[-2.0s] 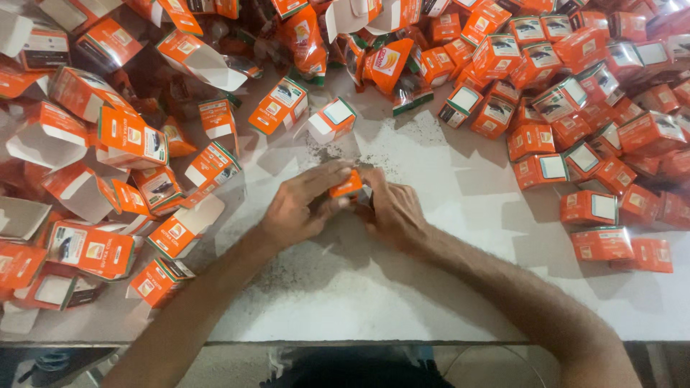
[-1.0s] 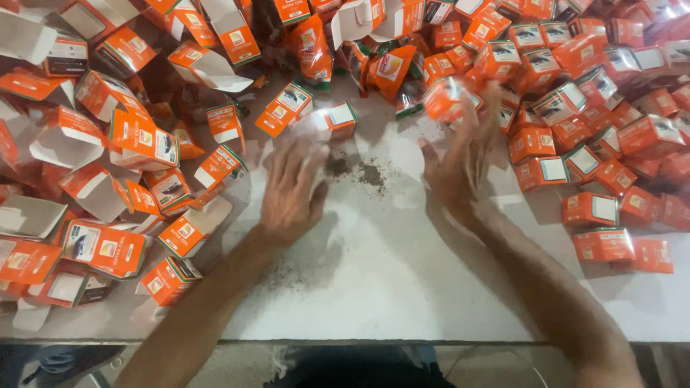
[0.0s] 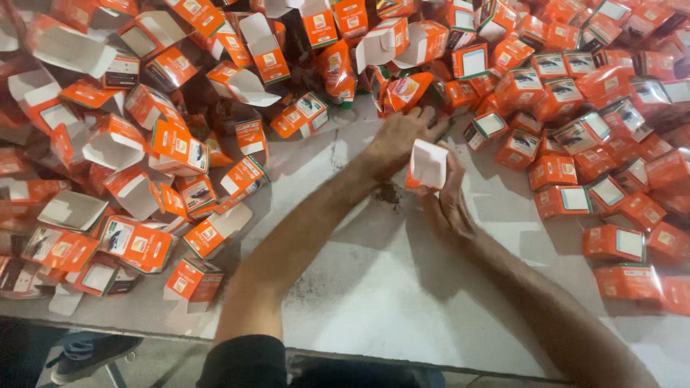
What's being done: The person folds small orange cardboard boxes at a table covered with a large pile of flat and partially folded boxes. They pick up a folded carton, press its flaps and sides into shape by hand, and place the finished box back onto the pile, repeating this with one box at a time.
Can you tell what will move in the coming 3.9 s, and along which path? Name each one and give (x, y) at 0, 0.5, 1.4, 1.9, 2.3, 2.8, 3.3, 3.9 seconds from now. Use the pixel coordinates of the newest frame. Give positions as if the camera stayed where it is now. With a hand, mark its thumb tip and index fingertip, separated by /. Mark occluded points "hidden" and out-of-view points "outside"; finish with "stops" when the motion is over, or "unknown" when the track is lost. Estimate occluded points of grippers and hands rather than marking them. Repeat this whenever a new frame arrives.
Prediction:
small orange carton: (427, 167) (389, 184) (377, 192) (373, 193) (373, 191) (380, 194) (381, 193) (455, 122)
orange and green sachet: (386, 145) (337, 169) (375, 198) (375, 192) hidden hidden hidden hidden
orange and green sachet: (405, 93) (405, 93) (405, 93) (405, 93) (405, 93) (405, 93) (405, 93) (318, 131)
left hand: (434, 142)/(449, 118) (337, 189)/(333, 171) (375, 202)/(367, 172) (371, 194)/(367, 179) (369, 188)/(371, 184) (374, 209)/(380, 187) (369, 215)/(377, 203) (290, 118)/(291, 97)
right hand: (423, 186)/(448, 149) (390, 211)/(388, 191) (386, 217)/(383, 178) (381, 214)/(386, 177) (381, 214)/(381, 184) (383, 210)/(395, 188) (383, 213)/(395, 179) (406, 180)/(418, 140)

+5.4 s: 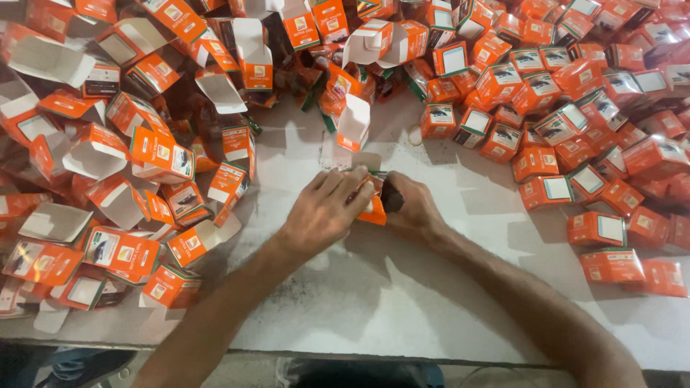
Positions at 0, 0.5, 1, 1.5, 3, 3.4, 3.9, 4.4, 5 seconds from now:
small orange carton: (374, 189) (371, 192) (361, 190) (364, 187) (364, 193) (364, 195) (365, 196) (366, 192) (490, 168)
small orange carton: (353, 123) (353, 123) (353, 123) (353, 123) (353, 123) (353, 123) (353, 123) (353, 123) (392, 163)
left hand: (363, 215)/(371, 180) (358, 203)/(366, 194) (363, 187)/(364, 174) (360, 196)/(356, 180) (351, 186)/(362, 175) (364, 186)/(362, 182) (358, 212)/(367, 191) (364, 219)/(365, 199) (381, 180)/(396, 154)
right hand: (370, 211)/(380, 189) (374, 203)/(371, 180) (368, 220)/(368, 181) (370, 212)/(386, 173) (376, 214)/(376, 194) (377, 215)/(377, 198) (379, 216)/(387, 192) (374, 218)/(372, 175) (391, 194)/(405, 143)

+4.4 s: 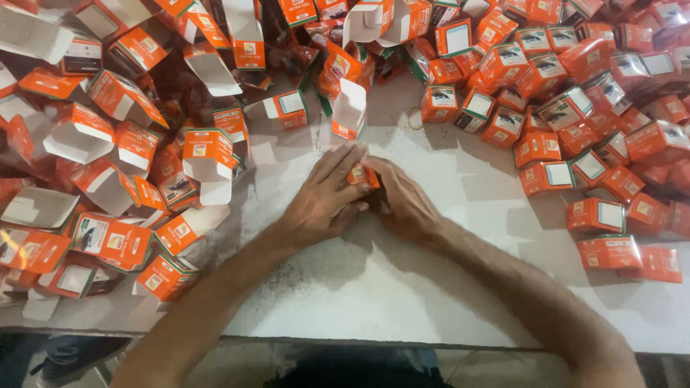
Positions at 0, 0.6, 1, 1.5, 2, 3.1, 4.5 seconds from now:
small orange carton: (363, 177) (491, 153) stops
small orange carton: (348, 110) (390, 147) (378, 152) (383, 165) (373, 160) (364, 170) (434, 72)
small orange carton: (280, 109) (280, 109) (280, 109) (280, 109) (280, 109) (280, 109) (383, 141)
orange and green sachet: (339, 69) (339, 69) (355, 78) (372, 183) (377, 166) hidden hidden
left hand: (361, 204)/(363, 184) (378, 164)/(395, 138) (348, 103)/(346, 66) (359, 176)/(350, 171) (375, 175)/(374, 158) (359, 161)/(359, 156) (346, 166)/(363, 148)
right hand: (372, 203)/(370, 160) (389, 179)/(403, 127) (381, 180)/(390, 139) (374, 188)/(376, 157) (388, 191)/(379, 160) (377, 193)/(368, 165) (373, 184)/(394, 123)

